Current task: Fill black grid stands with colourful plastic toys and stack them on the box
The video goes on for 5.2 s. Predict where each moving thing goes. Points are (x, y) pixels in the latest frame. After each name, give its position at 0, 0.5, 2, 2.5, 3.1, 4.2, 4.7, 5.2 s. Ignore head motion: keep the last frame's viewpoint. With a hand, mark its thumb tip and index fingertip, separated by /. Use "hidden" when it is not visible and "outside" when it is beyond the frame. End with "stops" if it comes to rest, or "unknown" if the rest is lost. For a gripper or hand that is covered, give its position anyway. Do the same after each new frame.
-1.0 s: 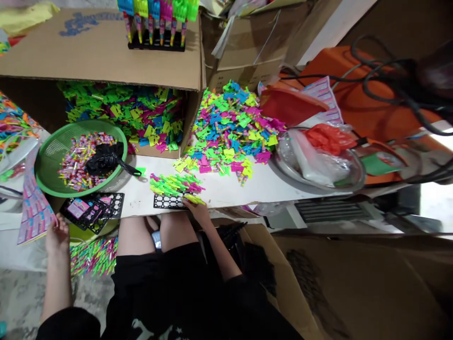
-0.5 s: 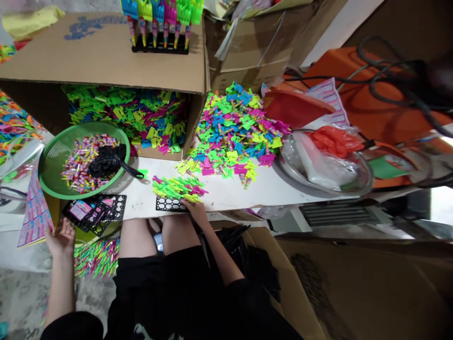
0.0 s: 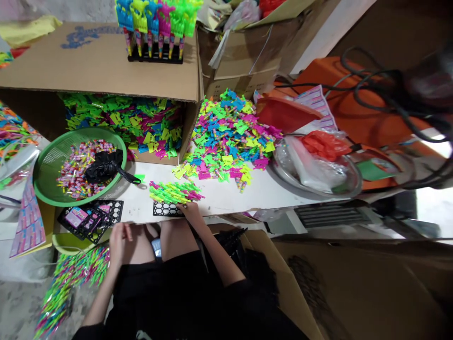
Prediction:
pink plastic toy: (236, 174) (236, 174) (238, 194) (192, 201) (188, 205) hidden hidden hidden
yellow plastic toy: (245, 178) (245, 178) (245, 178) (245, 178) (245, 178) (245, 178) (248, 188) (210, 200)
left hand: (124, 225)/(129, 229) (179, 225)/(183, 214) stops
right hand: (176, 205)/(177, 210) (174, 204)/(174, 204) (226, 193)/(227, 191) (184, 205)/(184, 203) (181, 205)/(180, 203) (214, 193)/(215, 192) (246, 200)/(251, 199) (192, 202)/(191, 202)

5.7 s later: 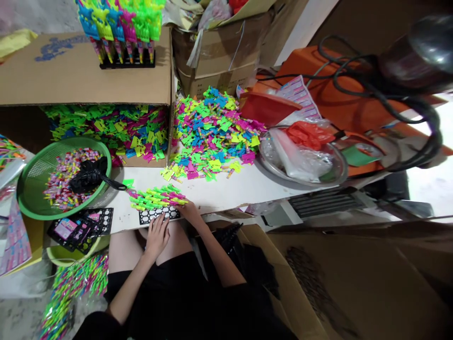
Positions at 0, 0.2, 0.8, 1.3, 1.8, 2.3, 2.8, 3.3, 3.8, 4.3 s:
black grid stand with toys: (158, 207) (158, 207) (158, 207) (166, 197) (164, 200) stops
green plastic toy: (210, 176) (210, 176) (209, 176) (208, 177) (172, 207) (170, 222) (158, 219) (156, 214) (156, 209) hidden
left hand: (166, 230)/(170, 218) (166, 230)/(170, 218) (155, 237)/(154, 222) (169, 235)/(170, 219) (158, 231)/(161, 219) (156, 232)/(158, 218) (157, 233)/(158, 219) (155, 227)/(155, 217) (157, 213)/(155, 213) (147, 213)/(145, 212)
right hand: (174, 206)/(172, 202) (173, 205)/(171, 201) (205, 175)/(206, 171) (213, 173)/(212, 172) (176, 210)/(176, 209) (167, 222)/(164, 220) (156, 218)/(155, 217) (157, 216)/(157, 216) (168, 211)/(166, 210) (199, 173)/(198, 174)

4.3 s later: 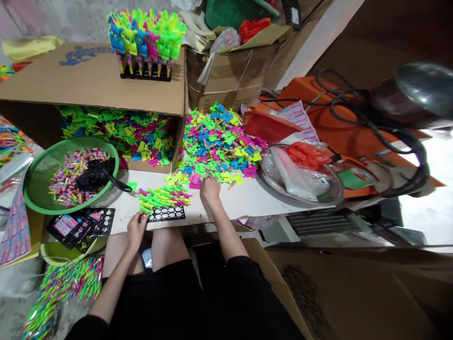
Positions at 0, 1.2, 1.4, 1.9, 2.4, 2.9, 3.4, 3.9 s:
black grid stand with toys: (166, 205) (163, 208) (161, 211) stops
pink plastic toy: (200, 182) (163, 216) (157, 217) (155, 218) (154, 217) (143, 216) stops
pink plastic toy: (194, 184) (194, 184) (194, 184) (194, 184) (194, 184) (194, 184) (194, 188) (194, 197)
left hand: (148, 216)/(146, 215) (147, 219)/(147, 219) (146, 221)/(145, 221) (144, 221)/(144, 220) (143, 221)/(143, 220) (145, 221)/(142, 219) (139, 218)/(140, 213) (141, 216)/(142, 217)
right hand: (202, 182)/(201, 183) (155, 219)/(154, 218) (152, 220)/(150, 219) (149, 220)/(150, 224) (149, 219)/(148, 220) (191, 204)/(189, 204) (193, 190)/(198, 189) (197, 194)/(198, 199)

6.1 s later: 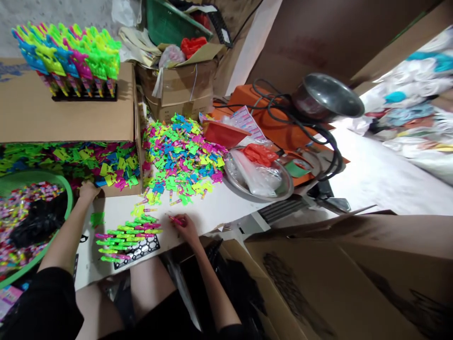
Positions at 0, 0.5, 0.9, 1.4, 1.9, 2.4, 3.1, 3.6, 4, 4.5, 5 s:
pink plastic toy: (180, 221) (181, 221) (185, 227) (151, 298) (143, 308) (133, 303) outside (129, 328) (133, 320) (133, 315) (134, 313)
small candy tube: hidden hidden (116, 203) (127, 281) (125, 286) (124, 289) outside (118, 330) hidden hidden hidden
left hand: (99, 188)/(90, 186) (98, 187)/(92, 185) (126, 203)/(126, 196) (132, 287)/(136, 272) (129, 295)/(136, 277) (127, 299)/(134, 282) outside/(123, 334) outside/(130, 323) (139, 337)/(132, 332) (129, 331)/(132, 304) (131, 328)/(130, 293)
right hand: (174, 222)/(177, 220) (175, 220)/(176, 217) (183, 220)/(172, 222) (148, 278)/(127, 273) (143, 287)/(123, 286) (132, 287)/(120, 287) (108, 332)/outside (121, 317)/(116, 326) (127, 308)/(122, 316) (128, 305)/(123, 312) (128, 303)/(123, 312)

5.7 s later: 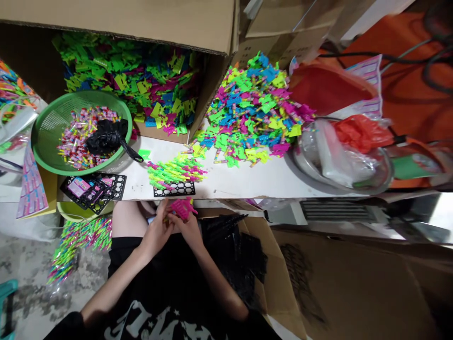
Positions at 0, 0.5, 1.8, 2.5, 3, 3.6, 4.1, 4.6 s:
black grid stand with toys: (175, 178) (175, 178) (175, 178) (170, 177) (173, 178) (177, 176) (178, 172) (180, 168)
pink plastic toy: (182, 208) (182, 189) (173, 187) (172, 185) hidden hidden hidden hidden
green plastic toy: (232, 161) (232, 161) (232, 161) (232, 161) (229, 158) (220, 187) (194, 189) (189, 192)
left hand: (171, 222)/(165, 199) (166, 213)/(167, 201) (158, 208)/(161, 200) (161, 205)/(163, 194) (160, 205)/(164, 195) (152, 184)/(158, 178) (160, 178)/(164, 172) (158, 168)/(162, 162)
right hand: (171, 213)/(169, 209) (173, 190)/(173, 187) (170, 189)/(168, 185) (184, 186)/(181, 184) (218, 164)/(218, 163) (215, 191)/(217, 191) (183, 189)/(182, 186) (183, 192)/(180, 185)

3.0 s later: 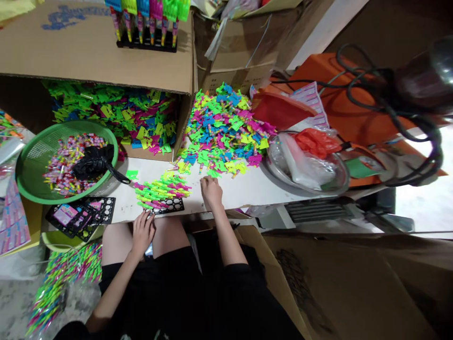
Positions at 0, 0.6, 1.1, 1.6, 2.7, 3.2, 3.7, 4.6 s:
black grid stand with toys: (162, 196) (164, 195) (165, 191) (166, 188) (188, 191) (188, 192) (188, 189) (187, 188)
green plastic toy: (212, 174) (207, 202) (182, 206) (178, 209) hidden hidden hidden hidden
left hand: (151, 225)/(154, 214) (140, 206)/(146, 199) (148, 198)/(152, 192) (145, 189)/(150, 183) (172, 222)/(179, 216) (179, 214)/(177, 204) (182, 211)/(180, 207) (179, 206)/(177, 198)
right hand: (203, 180)/(203, 178) (203, 206)/(205, 205) (172, 207)/(171, 204) (173, 210)/(169, 203) (215, 187)/(212, 184) (212, 199)/(197, 194) (195, 213)/(194, 207) (190, 210)/(190, 205)

